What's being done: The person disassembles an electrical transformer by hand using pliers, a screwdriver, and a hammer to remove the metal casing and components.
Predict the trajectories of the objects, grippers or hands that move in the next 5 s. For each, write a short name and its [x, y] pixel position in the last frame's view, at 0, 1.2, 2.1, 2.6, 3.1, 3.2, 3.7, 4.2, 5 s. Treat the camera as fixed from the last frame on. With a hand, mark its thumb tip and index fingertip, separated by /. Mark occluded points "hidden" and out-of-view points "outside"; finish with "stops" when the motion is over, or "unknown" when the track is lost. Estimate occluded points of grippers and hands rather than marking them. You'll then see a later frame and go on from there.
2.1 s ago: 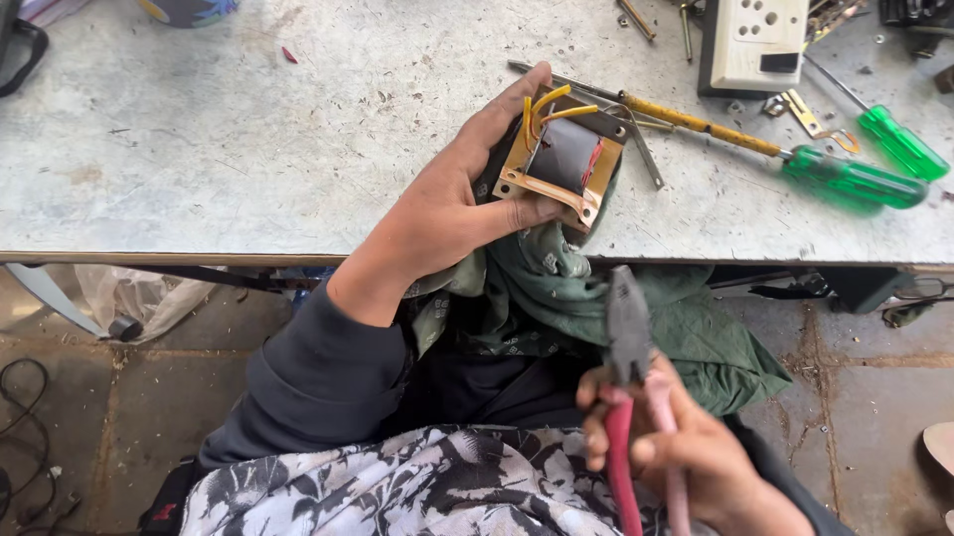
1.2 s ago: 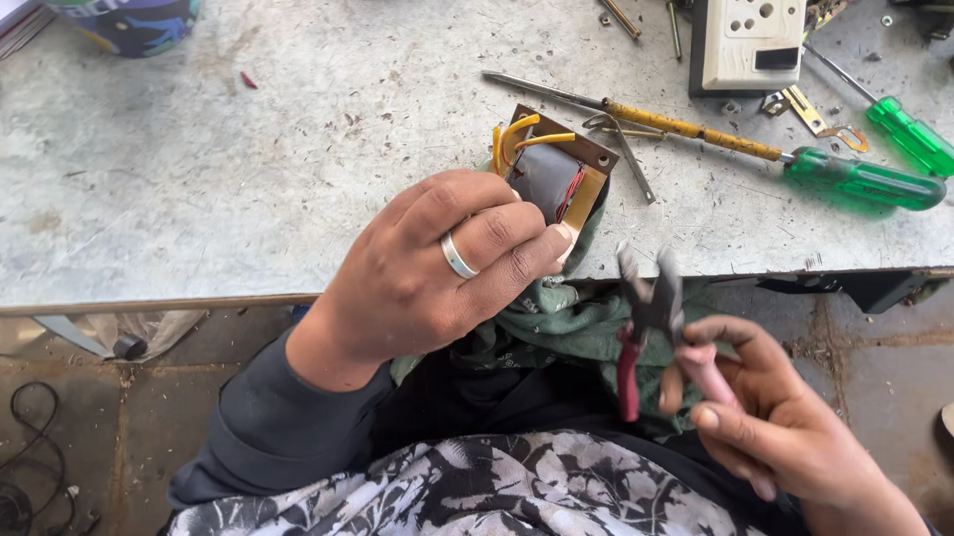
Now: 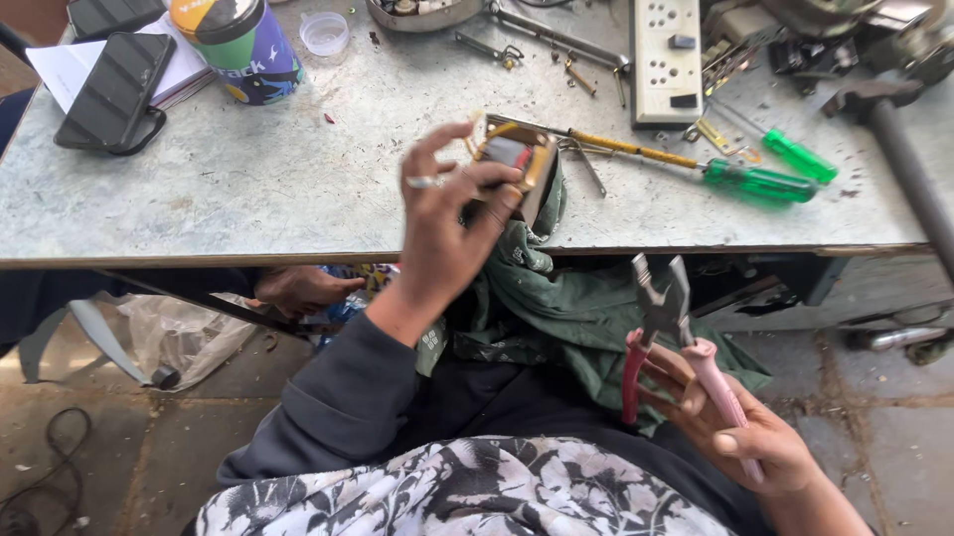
small transformer with yellow wires: [516, 167] [525, 177] [536, 180] [541, 181] [545, 180] [546, 181] [549, 186] [553, 181] [537, 193]
pliers with red and pink handles: [671, 350] [588, 290] [615, 300] [625, 303] [593, 304] [600, 304] [603, 308] [609, 300] [666, 347]
left hand: [520, 197]/[512, 174] [533, 238]/[482, 152] [544, 239]/[494, 158] [541, 242]/[503, 160] [543, 239]/[508, 162] [544, 240]/[509, 164] [539, 246]/[513, 162] [537, 247]/[519, 156] [548, 238]/[521, 157]
right hand: [726, 442]/[689, 411] [687, 357]/[603, 272] [642, 335]/[601, 287] [625, 350]/[617, 332] [590, 351]/[567, 310] [596, 352]/[583, 319] [599, 342]/[586, 318] [607, 336]/[595, 293] [677, 399]/[652, 340]

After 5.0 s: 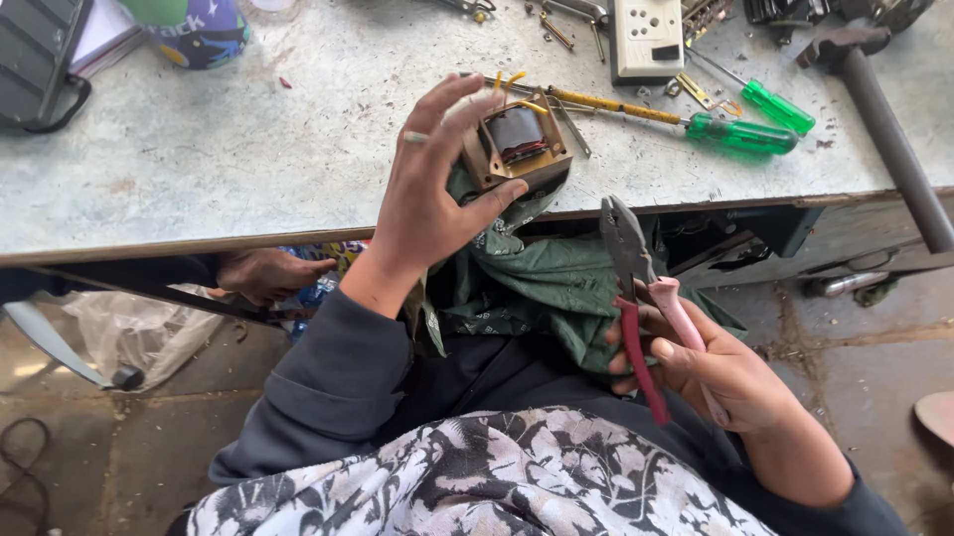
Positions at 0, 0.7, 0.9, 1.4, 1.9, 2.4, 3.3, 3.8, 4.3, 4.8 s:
small transformer with yellow wires: [516, 144] [516, 140] [516, 143] [515, 149] [532, 144] [529, 158] [523, 163] stops
pliers with red and pink handles: [647, 301] [658, 245] [645, 162] [605, 137] stops
long screwdriver with yellow shaft and green handle: [641, 112] [641, 112] [641, 112] [629, 104] [759, 109] [695, 299] [731, 284] [747, 261] [731, 253] [689, 296]
left hand: [528, 193]/[498, 104] [520, 164]/[505, 137] [523, 169]/[503, 126] [531, 199]/[474, 81] [514, 191]/[523, 166] [520, 214]/[515, 152] [514, 208]/[501, 179] [510, 194]/[497, 179] [511, 200]/[491, 183] [497, 207]/[493, 183]
right hand: [662, 349]/[633, 295] [643, 292]/[658, 216] [646, 218]/[653, 146] [699, 120]/[696, 93] [820, 183]/[820, 153] [786, 404]/[773, 345] [825, 377]/[811, 325] [848, 343]/[833, 309] [836, 325]/[816, 288] [797, 370]/[771, 325]

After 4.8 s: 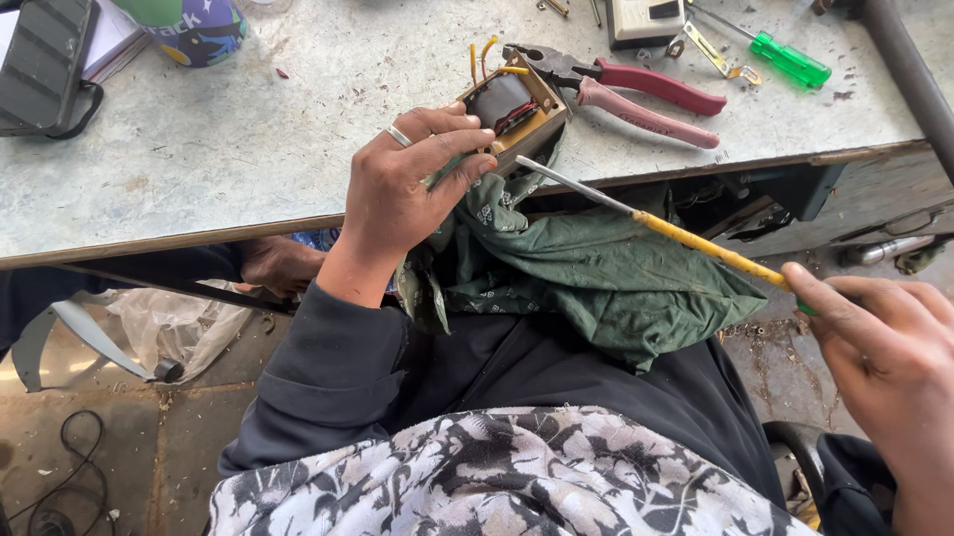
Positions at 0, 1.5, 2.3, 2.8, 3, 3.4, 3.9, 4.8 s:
small transformer with yellow wires: [511, 113] [493, 119] [480, 109] [485, 114] [484, 114] [482, 113] [482, 109] [487, 104]
long screwdriver with yellow shaft and green handle: [704, 246] [600, 227] [636, 260] [625, 281] [625, 292] [620, 297] [631, 294] [637, 265]
left hand: [493, 161]/[487, 135] [521, 169]/[537, 148] [500, 150]/[489, 124] [499, 166]/[493, 137] [504, 169]/[493, 140] [499, 167]/[488, 139] [508, 153]/[499, 128] [522, 149]/[510, 118]
right hand: [825, 318]/[795, 270] [659, 355]/[635, 253] [698, 374]/[693, 295] [706, 381]/[688, 310] [702, 396]/[687, 322] [703, 401]/[684, 327] [721, 403]/[699, 327] [699, 390]/[692, 305]

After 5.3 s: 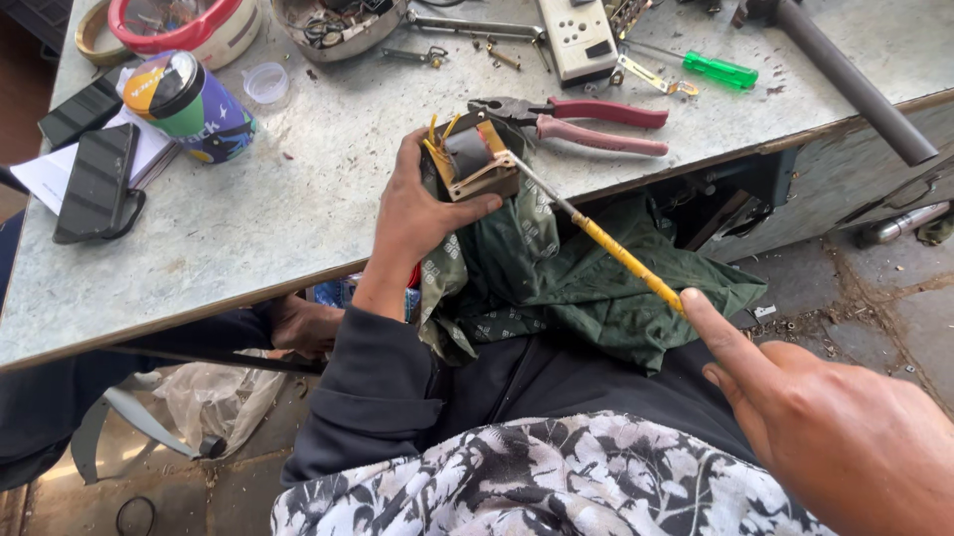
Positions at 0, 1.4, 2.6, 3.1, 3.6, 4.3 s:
small transformer with yellow wires: [473, 159] [495, 154] [461, 139] [454, 140] [448, 139] [472, 139]
long screwdriver with yellow shaft and green handle: [629, 261] [657, 226] [608, 216] [611, 215] [607, 210] [650, 211]
left hand: [499, 207]/[432, 131] [483, 211]/[479, 109] [504, 176]/[424, 150] [486, 177]/[419, 138] [475, 177]/[413, 134] [487, 188]/[432, 123]
right hand: [717, 391]/[701, 297] [725, 312]/[704, 249] [680, 341]/[656, 252] [724, 346]/[695, 256] [684, 320]/[662, 241] [747, 302]/[718, 227]

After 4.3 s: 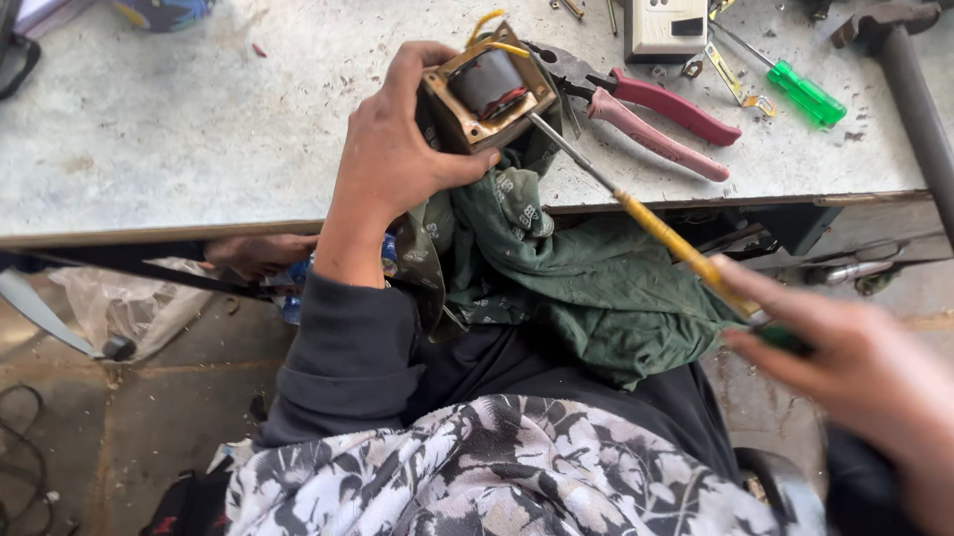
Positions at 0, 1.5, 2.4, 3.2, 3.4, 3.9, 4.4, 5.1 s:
small transformer with yellow wires: [489, 92] [476, 67] [471, 44] [433, 94] [433, 96] [429, 96] [395, 82] [370, 91]
long screwdriver with yellow shaft and green handle: [678, 247] [747, 128] stops
claw hammer: [915, 107] [916, 86] outside [545, 36] outside [539, 32] [513, 164] [556, 169]
left hand: [491, 157]/[445, 58] [477, 81]/[429, 35] [467, 85]/[420, 35] [435, 151]/[385, 68] [432, 152]/[382, 68] [437, 149]/[379, 75] [433, 132]/[344, 83] [419, 136]/[309, 15]
right hand: [728, 350]/[724, 265] [855, 107]/[850, 99] outside [585, 74]/outside [564, 58]/outside [565, 86]/[542, 1] [542, 185]/[511, 112] [565, 201]/[562, 126]

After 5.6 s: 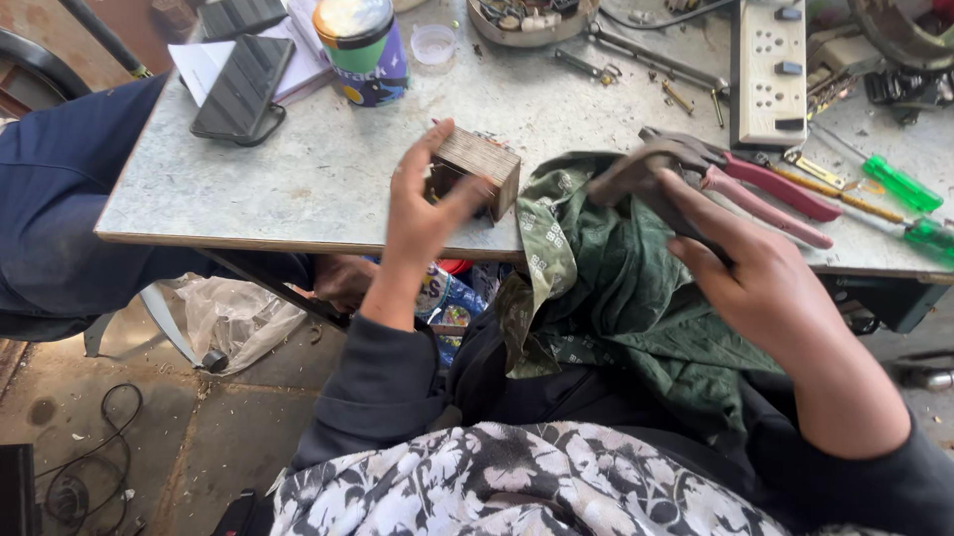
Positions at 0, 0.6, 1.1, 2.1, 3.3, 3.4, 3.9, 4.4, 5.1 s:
small transformer with yellow wires: [474, 176] [482, 183] [510, 202] [513, 205] [530, 191] [526, 194] [567, 199] [575, 196] [577, 195]
claw hammer: [683, 208] [593, 165] [651, 158] [543, 176] [680, 408] [672, 428] [737, 357] [825, 162] [677, 157]
green patterned cloth: [626, 290] [626, 290] [626, 290] [626, 290] [633, 353] [636, 354] [624, 358] stops
left hand: [490, 184]/[447, 124] [478, 184]/[458, 138] [502, 241]/[484, 159] [513, 234]/[442, 125] [544, 233]/[527, 155] [544, 227]/[529, 162] [562, 222]/[542, 162] [566, 226]/[545, 167] [572, 226]/[550, 164]
right hand: [677, 249]/[671, 176] [606, 190]/[589, 153] [642, 206]/[634, 138] [566, 208]/[531, 149] [676, 429]/[654, 376] [679, 453]/[654, 401] [741, 404]/[733, 326] [782, 208]/[770, 132] [716, 184]/[685, 114]

